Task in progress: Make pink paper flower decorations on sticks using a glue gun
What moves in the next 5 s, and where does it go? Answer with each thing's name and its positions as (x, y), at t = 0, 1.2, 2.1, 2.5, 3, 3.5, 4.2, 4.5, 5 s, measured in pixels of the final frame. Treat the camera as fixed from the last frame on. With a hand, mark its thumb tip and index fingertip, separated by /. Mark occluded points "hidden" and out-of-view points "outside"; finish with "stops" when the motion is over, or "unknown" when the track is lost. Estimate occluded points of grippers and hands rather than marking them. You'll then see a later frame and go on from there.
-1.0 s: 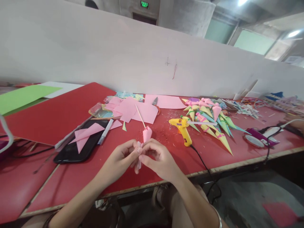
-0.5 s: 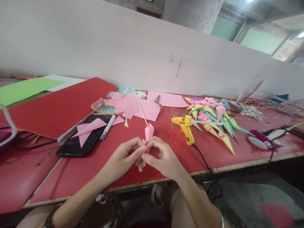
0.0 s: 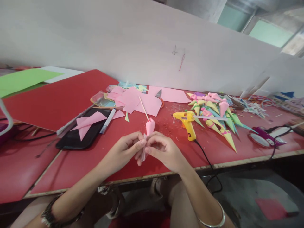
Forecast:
clear plastic bag of pink clay: (144, 149) (144, 150) (143, 163) (143, 162) (143, 141) (142, 143) (142, 144) (140, 144) (140, 140)
left hand: (148, 140)/(143, 152) (144, 147)/(143, 157) (146, 150)/(133, 166) (144, 148)/(131, 167) (140, 149)/(131, 162) (144, 148)/(131, 163) (145, 155)/(133, 170) (143, 152)/(131, 167) (145, 150)/(133, 163)
right hand: (144, 150)/(148, 151) (146, 153)/(148, 157) (143, 155)/(156, 167) (143, 152)/(152, 167) (140, 157)/(144, 169) (132, 166)/(133, 169) (132, 165)/(137, 171) (140, 161)/(141, 169) (143, 157)/(148, 163)

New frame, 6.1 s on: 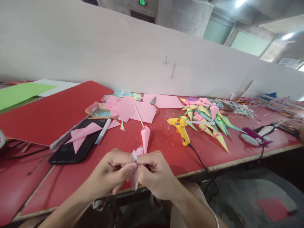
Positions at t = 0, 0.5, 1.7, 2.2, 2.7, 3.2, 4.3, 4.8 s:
clear plastic bag of pink clay: (135, 166) (136, 167) (132, 192) (130, 195) (129, 176) (134, 158) (134, 159) (137, 158)
left hand: (140, 162)/(123, 187) (143, 172)/(133, 191) unknown
right hand: (134, 171)/(145, 181) (130, 171)/(143, 186) (134, 187)/(151, 201) (133, 181)/(152, 198) (133, 172)/(150, 182) (143, 153)/(141, 158) (133, 164)/(129, 165) (136, 159)/(132, 160)

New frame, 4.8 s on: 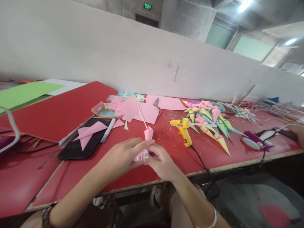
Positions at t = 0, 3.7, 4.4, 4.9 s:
clear plastic bag of pink clay: (142, 156) (118, 137) stops
left hand: (143, 155)/(151, 145) (109, 132)/(145, 126) (116, 139)/(122, 121) (137, 141)/(155, 136)
right hand: (140, 157)/(137, 158) (114, 185)/(123, 138) (108, 191)/(108, 148) (109, 186)/(113, 142)

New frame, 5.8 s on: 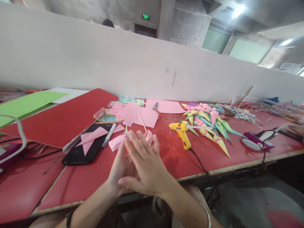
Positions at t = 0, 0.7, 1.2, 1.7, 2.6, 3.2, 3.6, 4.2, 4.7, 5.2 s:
pink paper cone: (149, 137) (149, 137) (149, 141) (146, 145) (139, 154) (136, 151) stops
small pink clay ball: hidden (155, 146) (161, 135) (156, 138) (148, 145) (148, 143) (146, 145) (141, 143) (146, 145) (149, 147)
left hand: (125, 136)/(151, 131) (144, 143)/(148, 134) (145, 153)/(146, 148) unknown
right hand: (115, 184)/(124, 140) (152, 144)/(150, 150) (160, 134)/(157, 132) (156, 137)/(153, 133) (149, 142)/(144, 142) (148, 145)/(146, 140) (146, 148)/(144, 140) (137, 161)/(141, 133) (147, 146)/(146, 142) (147, 149)/(144, 142)

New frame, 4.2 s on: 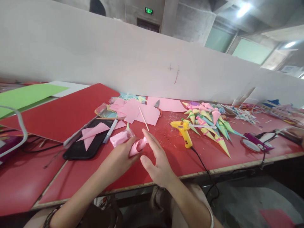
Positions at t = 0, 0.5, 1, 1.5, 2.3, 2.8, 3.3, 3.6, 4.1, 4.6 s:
clear plastic bag of pink clay: (120, 137) (120, 137) (120, 137) (120, 137) (123, 143) (133, 141) (141, 149) (143, 151) (131, 137) (122, 137)
small pink clay ball: (146, 139) (150, 141) (153, 143) (150, 139) (147, 136) stops
left hand: (138, 151)/(139, 147) (135, 151)/(139, 143) (137, 150)/(141, 144) (137, 153)/(141, 139) (121, 146)/(123, 148) (130, 146)/(135, 135) (139, 149)/(151, 139) (141, 150)/(152, 139) (131, 140)/(135, 128) (139, 146)/(139, 136)
right hand: (139, 158)/(144, 130) (150, 142)/(149, 138) (150, 145)/(147, 139) (147, 151)/(152, 130) (153, 147)/(150, 138) (147, 148)/(141, 141) (141, 150)/(139, 150) (146, 149)/(143, 150) (161, 135)/(157, 132) (157, 137)/(153, 139)

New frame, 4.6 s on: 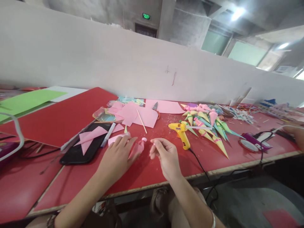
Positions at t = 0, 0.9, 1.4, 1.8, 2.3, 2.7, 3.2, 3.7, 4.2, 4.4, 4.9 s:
clear plastic bag of pink clay: (115, 139) (115, 139) (115, 139) (115, 139) (115, 139) (115, 139) (115, 139) (122, 142) (135, 148) (139, 150) (149, 149)
pink paper cone: (137, 151) (139, 146) (140, 147) (140, 147) (139, 149) (138, 146) (147, 134) stops
small pink clay ball: (144, 139) (145, 132) (148, 134) (148, 134) (151, 138) (147, 137) (141, 137) (136, 136) stops
left hand: (136, 149)/(137, 140) (141, 149)/(147, 138) (143, 150)/(145, 136) (142, 150)/(144, 135) (141, 153)/(147, 138) (137, 152)/(138, 137) (130, 144)/(131, 135) (121, 142)/(123, 139) (135, 151)/(139, 140) (139, 152)/(141, 141) (139, 155)/(143, 144)
right hand: (154, 139)/(150, 141) (154, 142)/(150, 141) (147, 149)/(144, 150) (146, 149)/(142, 147) (143, 152)/(143, 156) (148, 149)/(147, 143) (153, 144)/(149, 144) (152, 146)/(148, 147) (147, 148)/(141, 145) (146, 148)/(140, 145) (143, 151)/(140, 151)

